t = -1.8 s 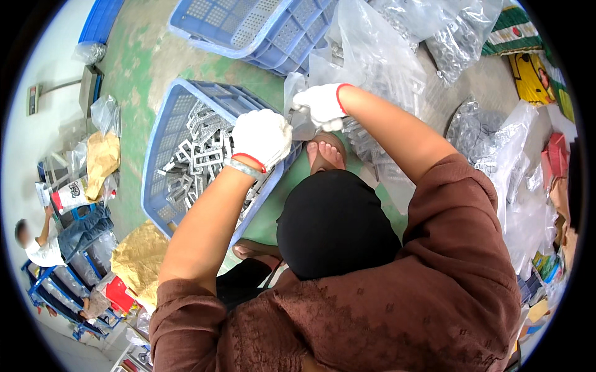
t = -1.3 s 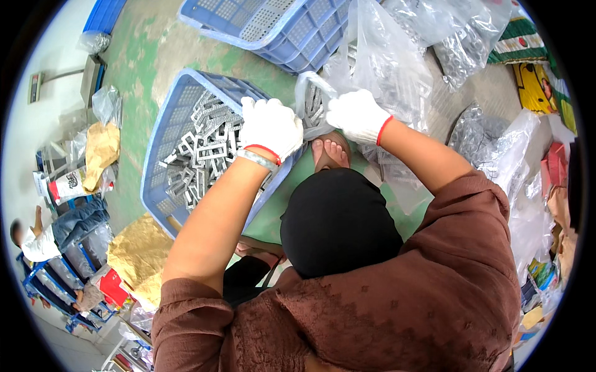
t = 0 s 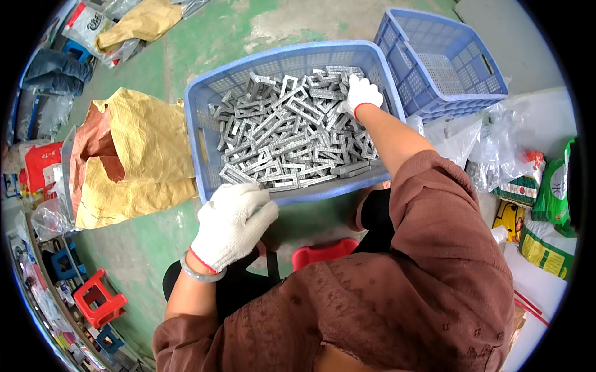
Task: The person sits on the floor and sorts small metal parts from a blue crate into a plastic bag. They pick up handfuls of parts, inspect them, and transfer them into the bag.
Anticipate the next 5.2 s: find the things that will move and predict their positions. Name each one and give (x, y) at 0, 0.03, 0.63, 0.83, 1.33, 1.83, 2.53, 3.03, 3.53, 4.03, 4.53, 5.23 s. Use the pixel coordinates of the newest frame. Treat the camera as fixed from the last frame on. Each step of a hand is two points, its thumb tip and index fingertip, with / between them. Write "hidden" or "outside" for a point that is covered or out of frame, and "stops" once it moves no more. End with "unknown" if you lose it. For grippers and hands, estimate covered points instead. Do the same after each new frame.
handful of silver metal frames: (348, 95) (348, 95) (350, 92) (351, 89) (335, 99) (333, 143) (328, 140) (333, 148) (371, 122) (347, 132) (343, 133) (320, 106)
silver rectangular metal frame: hidden hidden hidden hidden hidden (288, 154) (269, 133) (268, 134) (215, 172) (210, 177) (205, 182) (202, 175)
left hand: (269, 215)/(268, 210) (267, 220)/(267, 214) (273, 211)/(269, 207) (271, 206)/(268, 204) (276, 172)/(264, 155) (263, 156)/(269, 129) (242, 150)/(233, 121) (243, 150)/(239, 122) (197, 180)/(202, 173) (196, 181)/(201, 183) (193, 184)/(199, 182) (186, 179)/(191, 173)
right hand: (342, 109)/(354, 81) (342, 110)/(354, 83) (352, 101)/(355, 83) (349, 100)/(357, 81) (332, 100)/(323, 85) (325, 116)/(317, 106) (325, 112)/(308, 101) (324, 119)/(310, 108) (369, 87)/(366, 91) (338, 109)/(328, 97) (328, 112)/(319, 103) (302, 107)/(306, 96)

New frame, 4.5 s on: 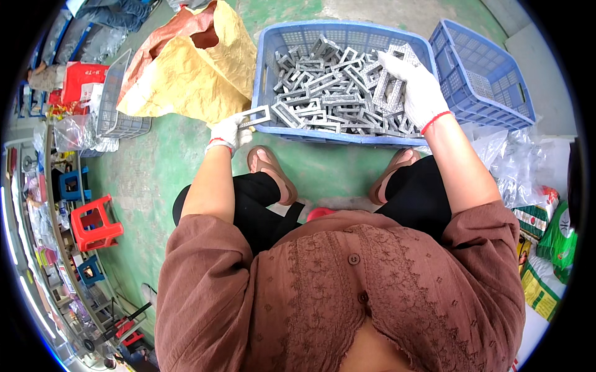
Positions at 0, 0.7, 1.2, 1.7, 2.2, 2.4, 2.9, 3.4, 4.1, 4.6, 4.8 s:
large clear plastic bag: (486, 151) (486, 151) (486, 151) (486, 151) (483, 164) (479, 161) (500, 174) (492, 167) (478, 159) (483, 170) (484, 184)
handful of silver metal frames: (392, 80) (377, 60) (493, 100) (474, 182) (475, 191) (474, 192) (495, 228) (481, 204) (480, 220) (493, 241) (488, 241)
silver rectangular metal frame: (251, 117) (254, 105) (448, 21) (482, 121) hidden hidden hidden hidden hidden hidden hidden
left hand: (239, 115)/(245, 116) (239, 102)/(245, 100) (438, 5)/(438, 10) (483, 122)/(479, 117) (476, 155)/(467, 132) (459, 147)/(454, 142) (485, 209)/(483, 206) (465, 197)/(463, 192) (491, 126)/(486, 130) (511, 148)/(509, 132) (504, 187)/(506, 163)
right hand: (385, 59)/(378, 56) (366, 52)/(367, 53) (499, 84)/(494, 82) (471, 180)/(472, 169) (471, 187)/(471, 182) (470, 190)/(471, 184) (492, 227)/(499, 216) (487, 214)/(482, 193) (481, 232)/(479, 220) (490, 249)/(494, 238) (485, 250)/(489, 238)

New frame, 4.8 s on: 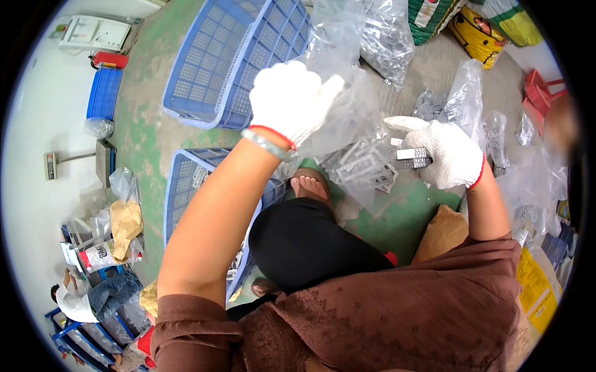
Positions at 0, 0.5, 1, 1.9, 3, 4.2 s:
large clear plastic bag: (340, 113) (325, 88) (325, 106) stops
handful of silver metal frames: (413, 156) (438, 177) (449, 158) (192, 295) (195, 291) (199, 283)
silver rectangular metal frame: hidden hidden hidden (175, 300) (180, 298) (187, 295)
left hand: (337, 97)/(307, 77) (379, 140)/(383, 130) (271, 188)/(251, 149) (188, 310)/(172, 304) (182, 308)/(164, 303) (187, 312)/(164, 296)
right hand: (422, 169)/(407, 155) (439, 192)/(426, 166) (448, 161)/(437, 110) (190, 306)/(166, 281) (204, 297)/(168, 282) (204, 283)/(163, 270)

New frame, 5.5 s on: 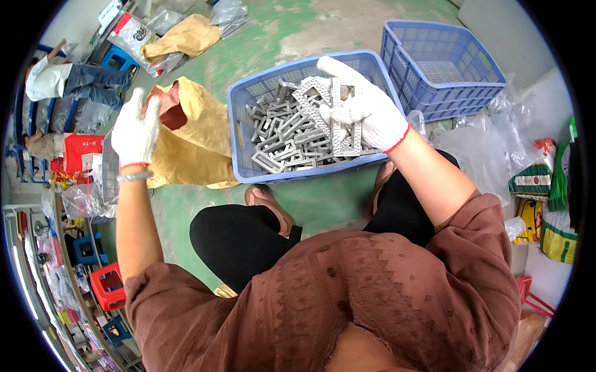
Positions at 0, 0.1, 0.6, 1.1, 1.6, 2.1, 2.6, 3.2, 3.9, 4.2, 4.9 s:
handful of silver metal frames: (335, 113) (335, 113) (343, 130) (359, 113) (351, 124) (350, 124) (350, 126) (349, 125) (349, 121) (341, 107) (315, 112)
silver rectangular metal frame: (312, 100) (310, 100) (310, 113) (279, 96) (293, 106) (292, 105) (291, 105) (296, 109) (291, 174) (306, 186) hidden
left hand: (153, 101)/(141, 92) (205, 97)/(190, 82) (304, 112)/(300, 94) (254, 113)/(246, 95) (270, 116)/(264, 99) (270, 117)/(266, 100) (271, 120)/(268, 104) (286, 125)/(264, 91) (284, 114)/(299, 115) (340, 141)/(338, 140) (292, 130)/(288, 108)
right hand: (340, 110)/(322, 66) (338, 110)/(322, 65) (341, 132)/(310, 84) (352, 103)/(333, 72) (339, 113)/(325, 81) (340, 111)/(325, 82) (339, 120)/(325, 85) (338, 125)/(321, 85) (347, 79)/(341, 67) (363, 64)/(330, 66) (343, 68)/(317, 93)

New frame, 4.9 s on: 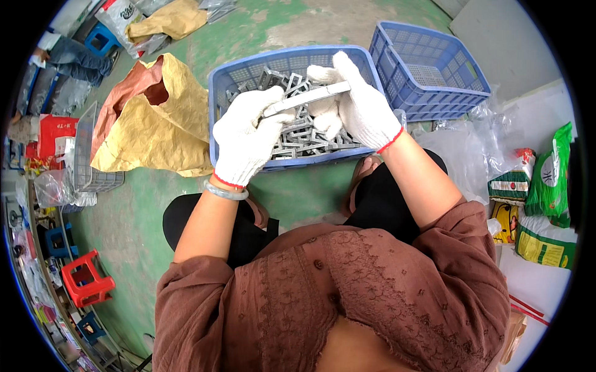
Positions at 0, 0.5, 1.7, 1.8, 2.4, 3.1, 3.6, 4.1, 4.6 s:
handful of silver metal frames: (306, 99) (305, 102) (280, 128) (276, 125) (289, 107) (124, 76) hidden hidden hidden
left hand: (280, 116)/(278, 92) (278, 116)/(254, 71) (245, 94)/(256, 85) (246, 94)/(256, 86) (279, 106)/(283, 90) (130, 78)/(124, 65) (158, 68)/(152, 55) (260, 126)/(253, 125) (260, 140)/(253, 124)
right hand: (341, 57)/(308, 81) (338, 65)/(309, 78) (289, 146)/(290, 97) (286, 155)/(289, 98) (302, 130)/(298, 87) (306, 101)/(314, 71) (316, 91)/(324, 73) (278, 88)/(296, 73) (264, 81)/(280, 75)

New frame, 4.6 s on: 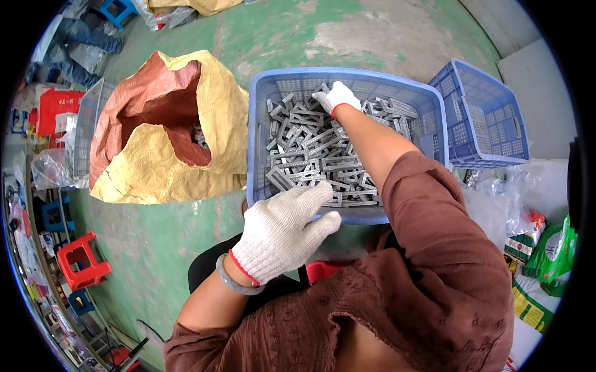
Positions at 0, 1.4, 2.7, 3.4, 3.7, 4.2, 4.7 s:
handful of silver metal frames: (320, 95) (387, 172) (411, 186) (380, 167) (395, 189) stops
left hand: (336, 222)/(326, 193) (358, 196)/(346, 135) (376, 194)/(366, 143) (341, 177)/(335, 137) (357, 195)/(361, 157) (374, 200)/(366, 145) (381, 208)/(379, 170)
right hand: (316, 95)/(333, 89) (401, 195)/(407, 161) (416, 213)/(414, 163) (423, 187)/(412, 151) (421, 196)/(410, 164) (427, 191)/(417, 162) (420, 191)/(412, 165)

